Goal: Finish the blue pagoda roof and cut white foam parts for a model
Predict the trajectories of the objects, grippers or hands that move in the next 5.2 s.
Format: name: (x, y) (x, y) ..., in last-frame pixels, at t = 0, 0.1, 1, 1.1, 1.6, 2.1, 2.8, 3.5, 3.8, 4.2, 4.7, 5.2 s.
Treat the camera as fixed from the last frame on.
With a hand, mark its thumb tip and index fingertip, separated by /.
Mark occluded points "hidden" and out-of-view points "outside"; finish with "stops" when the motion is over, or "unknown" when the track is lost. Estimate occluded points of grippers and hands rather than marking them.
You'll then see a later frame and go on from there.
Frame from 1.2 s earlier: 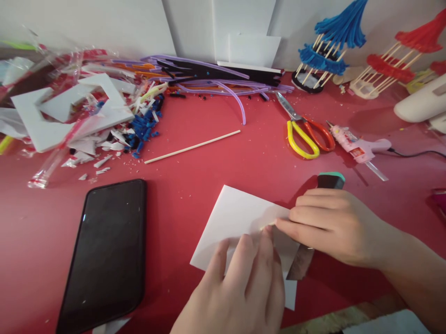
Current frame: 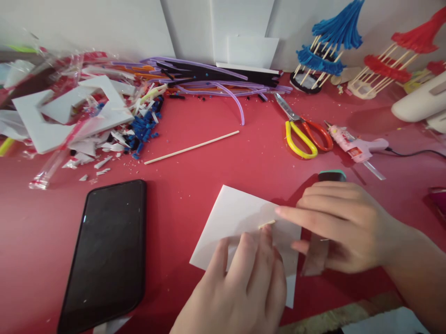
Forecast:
black and green utility knife: (324, 219) (328, 206) (330, 201) (330, 201) (331, 202) (333, 202) (335, 201) (342, 201) (349, 201) (349, 201) (335, 219) (331, 215)
short wooden stick piece: (267, 224) (267, 223) (266, 225) (266, 225) (266, 225) (267, 225) (266, 224) (266, 225) (266, 225) (266, 224) (266, 223) (277, 219)
left hand: (264, 282)/(274, 251) (265, 281)/(275, 250) (266, 286)/(275, 254) (264, 282)/(273, 250) (264, 283)/(274, 251) (264, 282)/(273, 252) (261, 282)/(273, 250) (258, 283)/(272, 251) (259, 283)/(273, 251) (259, 281)/(273, 250) (263, 282)/(274, 249) (253, 267)/(262, 214)
right hand: (295, 238)/(280, 215) (312, 230)/(290, 202) (302, 216)/(279, 219) (302, 216)/(280, 219) (302, 215)/(280, 220) (305, 215)/(281, 219) (307, 215)/(283, 218) (319, 215)/(288, 217) (320, 214)/(292, 217) (323, 215)/(294, 218) (292, 226)/(286, 226) (295, 217)/(288, 224)

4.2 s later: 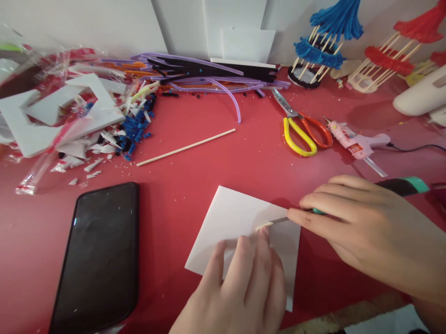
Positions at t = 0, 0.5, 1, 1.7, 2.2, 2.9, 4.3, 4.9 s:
black and green utility knife: (350, 201) (335, 221) (331, 216) (314, 224) (313, 224) (313, 223) (325, 206) (321, 201)
short wooden stick piece: (264, 225) (264, 225) (275, 220) (262, 220) stops
left hand: (257, 286)/(271, 253) (262, 287)/(273, 252) (251, 270)/(259, 216) (256, 288)/(265, 250) (257, 291)/(266, 252) (264, 286)/(269, 245) (263, 284)/(269, 245) (263, 283)/(269, 246)
right hand: (322, 216)/(293, 219) (291, 228)/(284, 228) (294, 219)/(287, 225) (284, 220)/(272, 223) (283, 219)/(271, 223) (281, 218)/(280, 232) (304, 213)/(279, 215) (302, 210)/(275, 214)

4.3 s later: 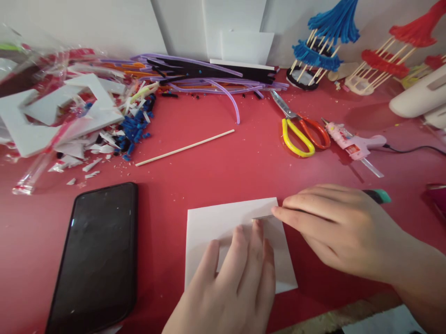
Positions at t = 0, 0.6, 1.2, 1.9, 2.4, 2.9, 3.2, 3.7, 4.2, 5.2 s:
black and green utility knife: (323, 206) (319, 201) (322, 215) (314, 221) (317, 208) (330, 205) (325, 202) (326, 203) (329, 203) (342, 203)
right hand: (302, 213)/(278, 215) (300, 210)/(274, 214) (289, 213)/(283, 218) (282, 217)/(281, 231) (299, 215)/(280, 215) (303, 216)/(284, 222) (298, 215)/(282, 224) (302, 216)/(283, 225) (307, 215)/(286, 225) (327, 216)/(298, 224)

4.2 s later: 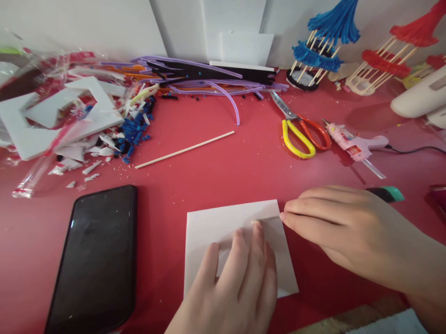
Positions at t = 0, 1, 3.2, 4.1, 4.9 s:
white foam square sheet: (237, 250) (237, 249) (245, 270) (245, 267) (246, 265)
black and green utility knife: (330, 206) (344, 206) (310, 218) (311, 213) (307, 209)
left hand: (265, 291)/(269, 249) (265, 289)/(268, 249) (253, 283)/(265, 245) (260, 278)/(266, 242) (259, 279)/(263, 248)
right hand: (309, 218)/(287, 228) (329, 218)/(300, 227) (278, 214)/(282, 227) (278, 213)/(268, 210) (275, 210)/(275, 219)

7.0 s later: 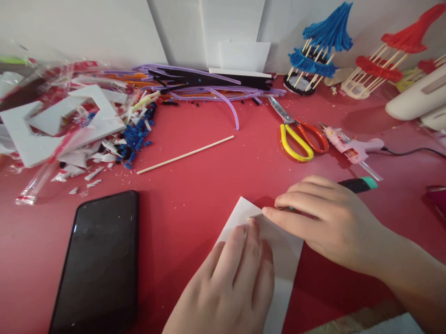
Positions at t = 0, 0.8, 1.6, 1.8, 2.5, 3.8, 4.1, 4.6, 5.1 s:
white foam square sheet: (248, 269) (248, 270) (248, 269) (248, 269) (250, 272) (250, 272) (255, 273) (239, 237) (237, 242)
black and green utility knife: (314, 199) (317, 200) (330, 196) (332, 196) (334, 180) (327, 170) (326, 172) (320, 181) (318, 185)
short wooden stick piece: (256, 217) (255, 217) (256, 216) (256, 216) hidden (195, 132) stops
left hand: (261, 281)/(266, 247) (262, 283)/(266, 248) (262, 283)/(266, 247) (255, 279)/(266, 247) (223, 199)/(228, 203) (253, 247)/(235, 196) (268, 276)/(237, 206) (246, 204)/(234, 173) (227, 192)/(235, 174)
right hand: (289, 210)/(269, 214) (290, 208)/(269, 213) (300, 206)/(278, 210) (302, 206)/(279, 211) (307, 174)/(290, 167) (310, 164)/(294, 154) (308, 165)/(293, 156) (297, 172)/(284, 166) (297, 177)/(283, 168)

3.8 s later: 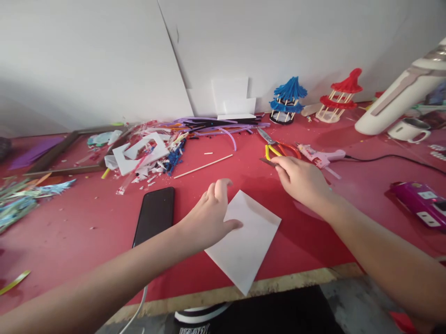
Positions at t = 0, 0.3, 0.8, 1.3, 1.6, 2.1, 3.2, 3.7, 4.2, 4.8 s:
white foam square sheet: (242, 238) (244, 239) (229, 206) (229, 212) (230, 212) (231, 213) (232, 223) (233, 220) (237, 213) (234, 224)
black and green utility knife: (293, 171) (292, 172) (291, 180) (291, 182) (289, 181) (285, 183) (281, 203) (277, 201) (282, 195) (286, 208)
left hand: (242, 221)/(231, 189) (252, 240)/(233, 196) (230, 184)/(229, 174) (223, 181)/(230, 175) (239, 218)/(240, 196) (244, 233)/(250, 224) (231, 242)/(242, 205) (218, 216)/(231, 192) (243, 249)/(245, 207) (239, 229)/(250, 212)
right hand: (280, 168)/(271, 163) (279, 168)/(270, 164) (274, 174)/(267, 171) (276, 178)/(267, 173) (278, 179)/(266, 175) (277, 180)/(268, 177) (268, 192)/(261, 173) (262, 196)/(251, 187) (268, 187)/(259, 174) (275, 200)/(256, 189)

